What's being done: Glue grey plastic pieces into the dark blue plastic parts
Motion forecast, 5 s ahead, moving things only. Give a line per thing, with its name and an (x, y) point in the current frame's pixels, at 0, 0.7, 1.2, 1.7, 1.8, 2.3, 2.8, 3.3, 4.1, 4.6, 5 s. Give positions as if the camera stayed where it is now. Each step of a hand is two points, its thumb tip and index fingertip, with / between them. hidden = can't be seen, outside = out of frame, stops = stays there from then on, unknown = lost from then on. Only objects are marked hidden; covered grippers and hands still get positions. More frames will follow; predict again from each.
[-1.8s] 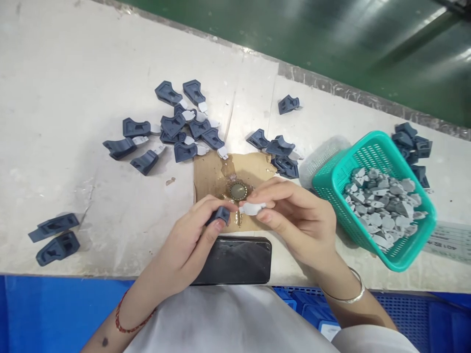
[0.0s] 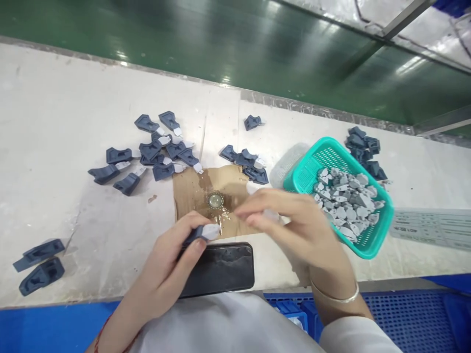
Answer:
dark blue plastic part: (193, 236) (122, 212) (117, 211) (117, 211) (117, 211) (129, 205) (126, 196) (126, 188) stops
small grey plastic piece: (211, 231) (139, 204) (139, 204) (139, 204) (139, 204) (147, 195) (146, 192) (145, 185) stops
dark blue plastic part: (40, 254) (40, 254) (45, 251) (89, 234) (93, 234) (119, 228) (111, 217) (124, 222) (181, 224) (193, 221) (196, 222)
dark blue plastic part: (42, 277) (42, 277) (50, 272) (78, 255) (80, 255) (106, 243) (107, 241) (108, 239) (101, 244) stops
small grey plastic piece: hidden hidden (266, 193) (245, 189) (243, 190) (239, 191) (224, 201) (224, 201) (225, 200) (230, 200) (223, 209)
left hand: (198, 237)/(209, 238) (144, 208)/(126, 198) (80, 245)/(56, 230) (105, 232)/(93, 222) (110, 232)/(102, 222) (134, 224)/(120, 214) (129, 208)/(107, 204) (134, 224)/(126, 214) (192, 230)/(188, 218) (202, 227)/(198, 215) (203, 226)/(202, 216)

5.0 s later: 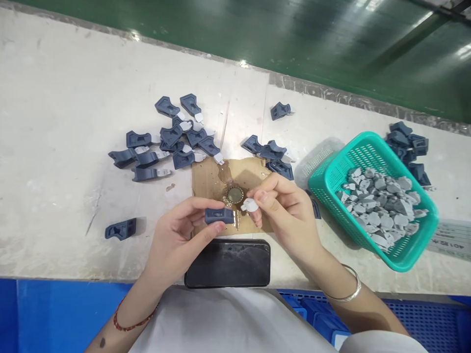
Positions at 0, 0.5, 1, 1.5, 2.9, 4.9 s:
dark blue plastic part: (219, 216) (217, 216) (226, 222) (229, 221) (225, 224) (258, 166)
small grey plastic piece: (249, 205) (243, 211) (246, 211) (245, 209) (238, 215) (260, 180)
left hand: (224, 220)/(225, 210) (224, 222)/(221, 215) (230, 229)/(231, 225) (225, 224)/(237, 218) (228, 226)/(235, 219) (140, 226)/(138, 207)
right hand: (252, 190)/(254, 203) (246, 202)/(248, 210) (243, 193)/(259, 215) (242, 193)/(256, 216) (240, 202)/(241, 226) (347, 157)/(337, 160)

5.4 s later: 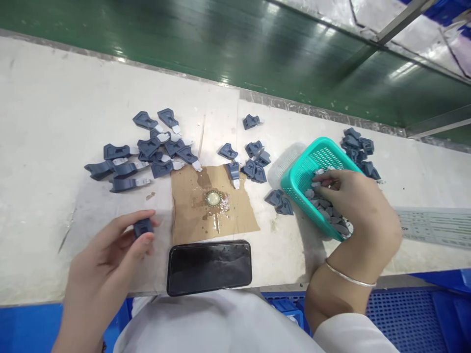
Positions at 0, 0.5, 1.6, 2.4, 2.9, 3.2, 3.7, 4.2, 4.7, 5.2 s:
dark blue plastic part: (144, 228) (178, 223) (186, 219) (184, 217) (185, 225) (184, 223) (201, 238) (201, 238) (199, 237) (198, 240)
small grey plastic piece: (318, 180) (311, 171) hidden (223, 197) (223, 204) (223, 208) (212, 224) (209, 227) stops
left hand: (152, 229)/(150, 216) (184, 223)/(184, 215) (191, 220)/(194, 209) (190, 220)/(195, 213) (196, 229)/(204, 218) (190, 229)/(205, 214) (207, 239)/(208, 252) (208, 237)/(204, 255) (209, 235)/(198, 260) (210, 236)/(195, 256)
right hand: (321, 191)/(313, 186) (310, 168)/(307, 157) (216, 196)/(223, 208) (223, 189)/(231, 201) (222, 193)/(227, 202) (223, 197)/(224, 203) (210, 213)/(216, 226) (210, 224)/(211, 232) (208, 217)/(222, 234) (208, 221)/(217, 235)

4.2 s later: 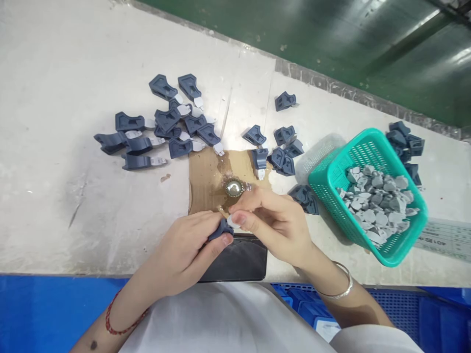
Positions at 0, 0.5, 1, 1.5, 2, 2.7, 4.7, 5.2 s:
large pile of blue and grey parts: (169, 120) (169, 120) (169, 120) (172, 108) (96, 60) hidden hidden hidden
small pile of blue and grey parts: (278, 148) (278, 148) (278, 148) (278, 148) (278, 148) (278, 148) (281, 143) (287, 142)
left hand: (229, 230)/(221, 248) (232, 229)/(215, 252) (232, 230)/(212, 248) (193, 156)/(195, 120) (152, 107)/(152, 95) outside (281, 178)/(309, 143) (291, 170)/(316, 147)
right hand: (233, 217)/(236, 227) (235, 210)/(246, 230) (235, 215)/(238, 229) (324, 180)/(281, 186) (301, 169)/(271, 175) (291, 161)/(271, 165) unknown

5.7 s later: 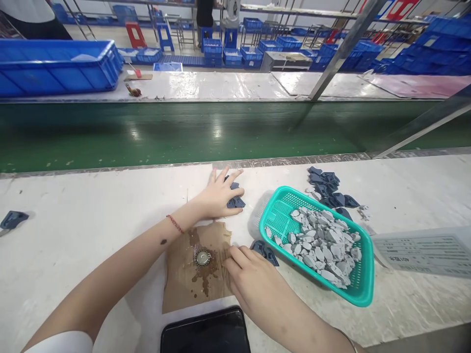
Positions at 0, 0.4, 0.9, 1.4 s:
small pile of blue and grey parts: (233, 196) (220, 193) (172, 195) (17, 229)
left hand: (241, 210)/(238, 199) (228, 202)/(227, 196) (179, 200)/(180, 194) (31, 231)/(28, 230)
right hand: (237, 275)/(228, 277) (236, 270)/(229, 276) (235, 265)/(228, 274) (228, 263)/(226, 271)

